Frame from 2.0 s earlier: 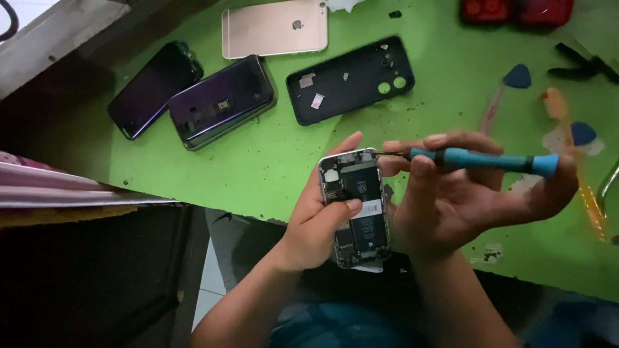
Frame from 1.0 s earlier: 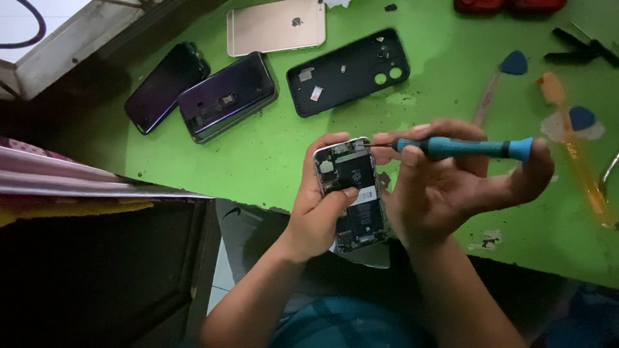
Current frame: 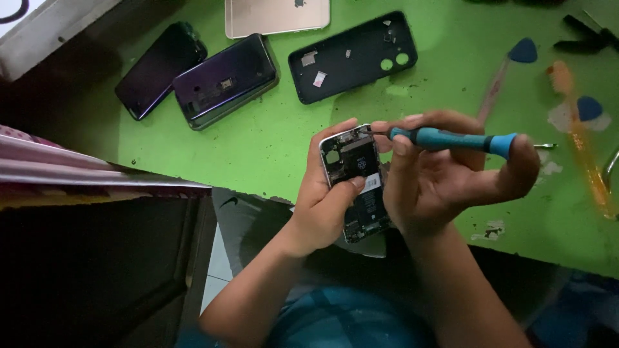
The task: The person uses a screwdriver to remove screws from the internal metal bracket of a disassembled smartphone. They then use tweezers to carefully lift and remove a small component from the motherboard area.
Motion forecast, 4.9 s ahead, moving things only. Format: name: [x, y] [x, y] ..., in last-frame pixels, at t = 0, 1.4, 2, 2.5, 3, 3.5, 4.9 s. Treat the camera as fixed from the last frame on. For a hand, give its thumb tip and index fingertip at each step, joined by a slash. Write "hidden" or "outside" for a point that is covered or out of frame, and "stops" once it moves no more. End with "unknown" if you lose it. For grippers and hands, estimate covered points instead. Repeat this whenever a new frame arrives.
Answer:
opened smartphone with exposed battery: [357, 184] [353, 189] [354, 189] [354, 189] [354, 190] [357, 193] [355, 215]
blue precision screwdriver: [445, 139] [408, 131] [406, 129] [409, 131] [419, 124] [429, 130] [409, 175]
left hand: [360, 181]/[353, 128] [359, 180]/[352, 130] [358, 181]/[355, 130] [358, 181]/[355, 130] [360, 183]/[353, 133] [363, 188]/[361, 139] [343, 186]/[357, 123]
right hand: [406, 130]/[509, 150] [406, 125]/[463, 143] [402, 126]/[468, 123] [410, 122]/[474, 150] [403, 142]/[442, 118] [410, 139]/[429, 102] [375, 177]/[380, 197]

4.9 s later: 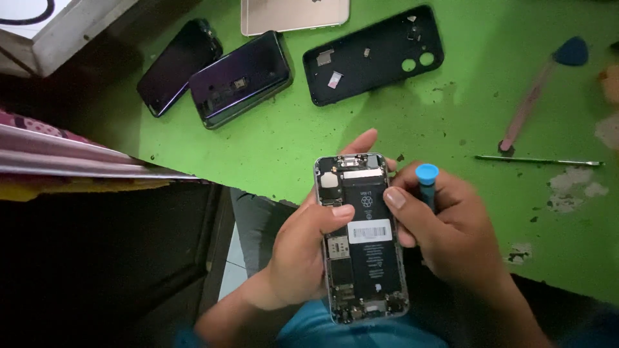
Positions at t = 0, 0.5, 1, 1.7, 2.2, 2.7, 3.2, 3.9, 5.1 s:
opened smartphone with exposed battery: [362, 238] [363, 231] [386, 186] [390, 186] [390, 185] [395, 185] [395, 184] [395, 182] [404, 159]
blue precision screwdriver: [427, 193] [450, 196] [614, 16] [489, 91] [481, 93] [466, 88] [470, 85] [484, 71] [549, 32]
left hand: [349, 208]/[372, 135] [342, 198]/[370, 130] [344, 142]/[398, 109] [352, 141]/[406, 108] [354, 139]/[405, 108] [367, 140]/[411, 108] [367, 143]/[410, 107] [362, 140]/[408, 105] [422, 138]/[403, 105]
right hand: [388, 193]/[393, 215] [449, 166]/[405, 186] unknown

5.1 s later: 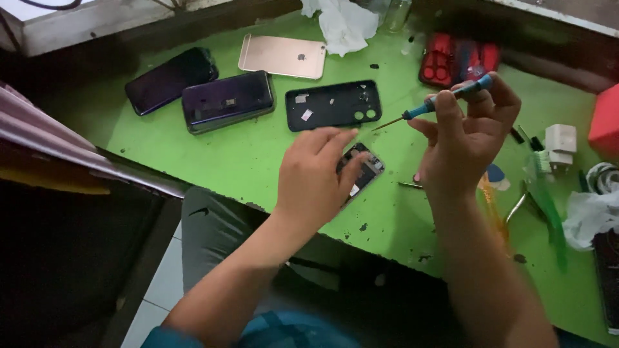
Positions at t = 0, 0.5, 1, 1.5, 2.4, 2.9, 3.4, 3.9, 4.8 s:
blue precision screwdriver: [433, 104] [431, 104] [415, 101] [416, 98] [413, 127] [393, 138] stops
tiny metal bracket: [332, 101] [332, 101] [332, 101] [332, 101] hidden hidden [272, 182] [289, 170] [298, 173]
left hand: [365, 155]/[355, 133] [334, 129]/[329, 133] [320, 107]/[327, 108] [305, 94]/[302, 97] [331, 97]/[333, 103] [275, 170]/[274, 175] [266, 184]/[266, 183] [290, 174]/[287, 173] [299, 178]/[295, 180]
right hand: [444, 95]/[487, 80] [437, 96]/[483, 83] [404, 109]/[430, 82] [407, 111]/[447, 63] [401, 128]/[420, 121] [352, 197]/[343, 156] [348, 215]/[344, 167] [349, 212]/[359, 181] [256, 325]/[250, 287]

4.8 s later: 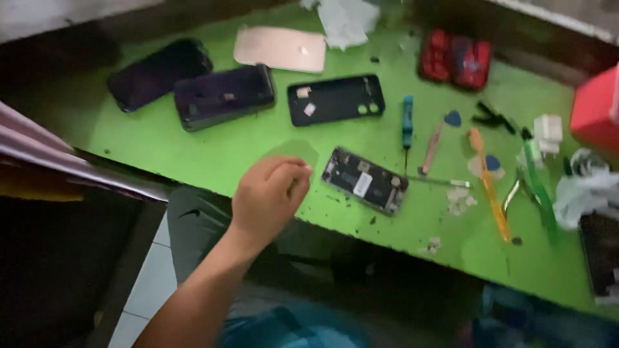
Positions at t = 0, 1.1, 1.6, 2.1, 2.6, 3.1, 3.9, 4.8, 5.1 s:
tiny metal bracket: [309, 168] [335, 166] [338, 172] [342, 185] hidden hidden [333, 161] hidden hidden
left hand: [309, 174]/[305, 176] [321, 171]/[321, 178] [332, 176]/[331, 172] [336, 189]/[338, 186] [336, 206]/[328, 165] [317, 167]/[320, 157] [336, 207]/[323, 160] stops
right hand: [280, 328]/[272, 289] [374, 196]/[373, 192] [364, 186]/[362, 184] [351, 194]/[346, 188] [390, 182]/[388, 179] [390, 195]/[391, 189] [342, 161]/[338, 158] [336, 153]/[332, 144] [343, 154]/[347, 150]

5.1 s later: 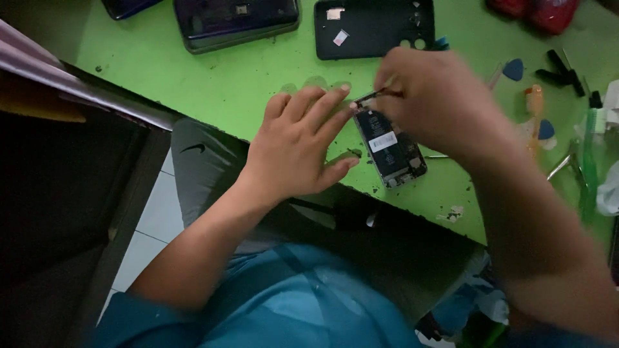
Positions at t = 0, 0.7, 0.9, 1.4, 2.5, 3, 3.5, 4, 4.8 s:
pink tweezers: [494, 79] [494, 79] [494, 79] [522, 96] [385, 154] stops
left hand: [357, 161]/[349, 104] [360, 154]/[361, 105] [351, 146]/[393, 74] [351, 151]/[377, 86] [346, 158]/[344, 121] [346, 157]/[344, 119] stops
right hand: [375, 100]/[380, 95] [487, 160]/[494, 147] [521, 103]/[512, 98] [543, 82]/[546, 79] [370, 148]/[378, 150] stops

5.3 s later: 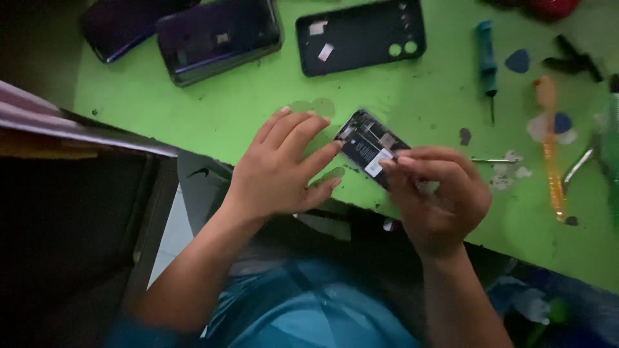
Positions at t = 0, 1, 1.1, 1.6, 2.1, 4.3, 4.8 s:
blue precision screwdriver: [488, 72] [601, 30] outside [575, 91] [493, 125] [427, 108] [364, 118]
pink tweezers: [397, 158] [458, 116] stops
left hand: [341, 176]/[335, 144] [347, 69]/[363, 39] [351, 63]/[365, 42] [380, 50]/[375, 52] [378, 123]/[379, 115] unknown
right hand: [392, 165]/[407, 163] [565, 50]/[579, 45] [595, 61]/[605, 62] [514, 95]/outside [457, 115]/[608, 131] [414, 103]/[511, 87] [366, 123]/[403, 82]

